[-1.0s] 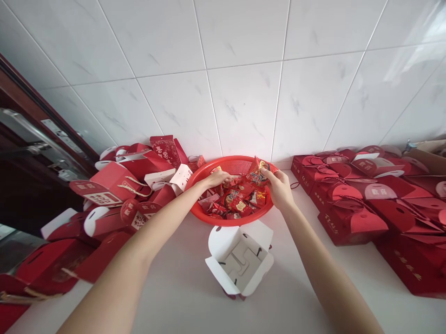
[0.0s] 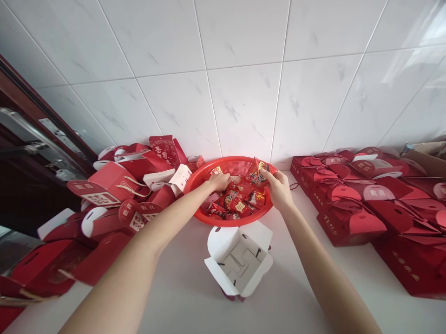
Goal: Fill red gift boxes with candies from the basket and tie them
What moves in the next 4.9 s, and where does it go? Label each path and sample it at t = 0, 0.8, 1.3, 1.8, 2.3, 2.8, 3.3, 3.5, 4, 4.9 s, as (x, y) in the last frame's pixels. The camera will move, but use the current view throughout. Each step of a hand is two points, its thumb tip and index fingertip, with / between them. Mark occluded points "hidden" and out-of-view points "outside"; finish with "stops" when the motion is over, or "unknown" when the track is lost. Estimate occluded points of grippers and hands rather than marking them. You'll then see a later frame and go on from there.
bunch of red candy packets: (259, 173) (259, 172) (257, 178) (255, 176) (268, 173) (268, 172) (267, 172) (267, 172) (267, 171) (260, 174)
left hand: (224, 188)/(228, 183) (227, 170)/(232, 167) (242, 173)/(248, 164) (250, 178)/(251, 163) (242, 193)/(246, 190) (248, 194)/(245, 187) (226, 179)/(229, 175) (237, 179)/(238, 180) (242, 187)/(245, 187) (239, 169)/(240, 169)
right hand: (260, 168)/(258, 171) (260, 167)/(259, 170) (257, 165)/(257, 170) (252, 170)/(252, 170) (267, 164)/(268, 166) (264, 167)/(268, 167) (264, 167)/(269, 167) (263, 168)/(269, 168) (262, 168)/(266, 167) (255, 173)/(255, 170)

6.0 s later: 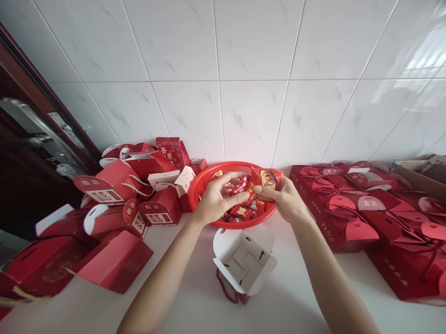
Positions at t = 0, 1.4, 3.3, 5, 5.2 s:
red gift box with cord handles: (244, 264) (253, 272) (244, 261) (239, 283) (243, 281)
bunch of red candy packets: (268, 184) (261, 213) (241, 252) (243, 276) (243, 276)
red candy packet: (235, 186) (245, 271) hidden hidden hidden
left hand: (248, 193)/(246, 176) (228, 261)/(235, 246) (232, 237)/(243, 237) (228, 255)/(221, 249) (237, 260)/(238, 241)
right hand: (255, 187)/(255, 177) (254, 237)/(246, 215) (251, 249)/(245, 255) (255, 276)/(249, 264) (265, 277)/(263, 258)

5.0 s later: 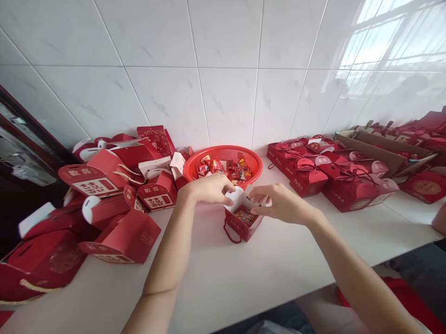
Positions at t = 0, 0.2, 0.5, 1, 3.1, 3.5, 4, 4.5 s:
red gift box with cord handles: (243, 218) (245, 217) (247, 219) (251, 216) (251, 213) (251, 213) (250, 214) (254, 215)
left hand: (231, 204)/(225, 201) (239, 203)/(237, 196) (235, 215)/(240, 194) (245, 210)/(243, 182) (243, 207)/(250, 200) (244, 207)/(250, 199) (247, 208)/(239, 191) (242, 196)/(241, 188)
right hand: (254, 210)/(248, 206) (260, 208)/(257, 199) (259, 208)/(253, 199) (262, 208)/(254, 202) unknown

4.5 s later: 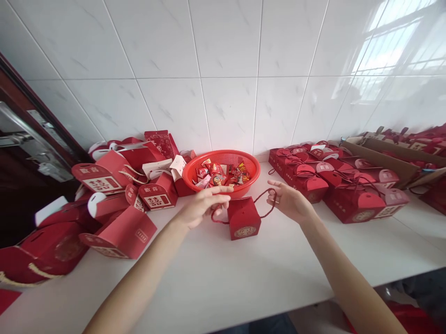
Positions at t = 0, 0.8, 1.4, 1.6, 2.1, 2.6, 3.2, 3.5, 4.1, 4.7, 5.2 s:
red gift box with cord handles: (244, 219) (245, 221) (244, 220) (243, 220) (243, 219) (244, 215) (245, 215) (246, 215) (248, 212) (248, 211) (253, 216)
left hand: (231, 199)/(233, 191) (238, 210)/(242, 179) (237, 216)/(240, 178) (237, 216)/(241, 178) (239, 212)/(237, 180) (240, 211)/(239, 196) (244, 215)/(247, 203) (245, 216)/(248, 200) (249, 215)/(240, 190) (245, 212)/(235, 215) (251, 221)/(239, 213)
right hand: (273, 191)/(268, 183) (241, 200)/(241, 182) (238, 199)/(237, 187) (241, 197)/(236, 185) (241, 196)/(237, 186) (242, 199)/(238, 189) (240, 204)/(237, 196) (241, 193)/(241, 181) (246, 200)/(243, 192) (245, 200)/(245, 194) (249, 197)/(247, 188)

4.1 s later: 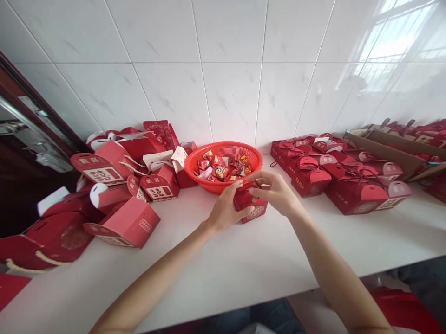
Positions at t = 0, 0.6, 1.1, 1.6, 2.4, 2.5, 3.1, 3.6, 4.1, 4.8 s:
red gift box with cord handles: (252, 203) (251, 202) (257, 207) (260, 209) (262, 211) (262, 211) (281, 208) (375, 226) (361, 214) (334, 196)
left hand: (252, 206)/(243, 181) (248, 203)/(238, 206) (254, 212)/(242, 204) (256, 218)/(252, 201) (262, 211)/(257, 198) (263, 212)/(257, 199) (261, 216)/(251, 194) (267, 240)/(274, 234) stops
right hand: (250, 191)/(247, 183) (249, 191)/(249, 185) (254, 188)/(251, 179) (265, 190)/(258, 184) (267, 195)/(258, 196) (267, 193)/(259, 194) (283, 182)/(278, 178) (392, 196)/(389, 180) (368, 187)/(369, 178) (340, 173)/(341, 168)

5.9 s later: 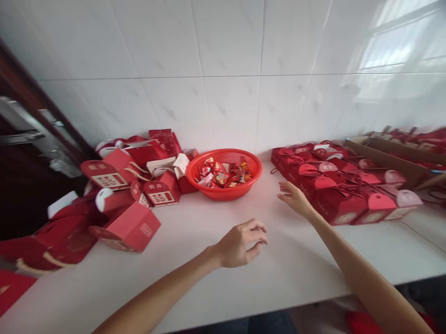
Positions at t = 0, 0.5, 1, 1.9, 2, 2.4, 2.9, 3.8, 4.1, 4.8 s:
pinkish-red gift box with gold print: (130, 228) (130, 227) (177, 220) (236, 216) (235, 215) (223, 223) (226, 220) (225, 220) (223, 223) (223, 218)
left hand: (258, 244)/(266, 248) (125, 192)/(123, 197) (192, 219)/(192, 223) (228, 215)/(239, 223) (226, 216)/(234, 228) (224, 219)/(219, 232) (224, 219)/(214, 215) (217, 217)/(217, 197) (207, 235)/(213, 199) (211, 226)/(215, 195)
right hand: (275, 195)/(274, 185) (265, 206)/(262, 203) (257, 210)/(254, 207) (253, 217)/(243, 216) (250, 218)/(239, 216) (234, 229)/(224, 226) (238, 210)/(232, 202) (243, 219)/(233, 193) (246, 229)/(235, 197) (244, 216)/(235, 192)

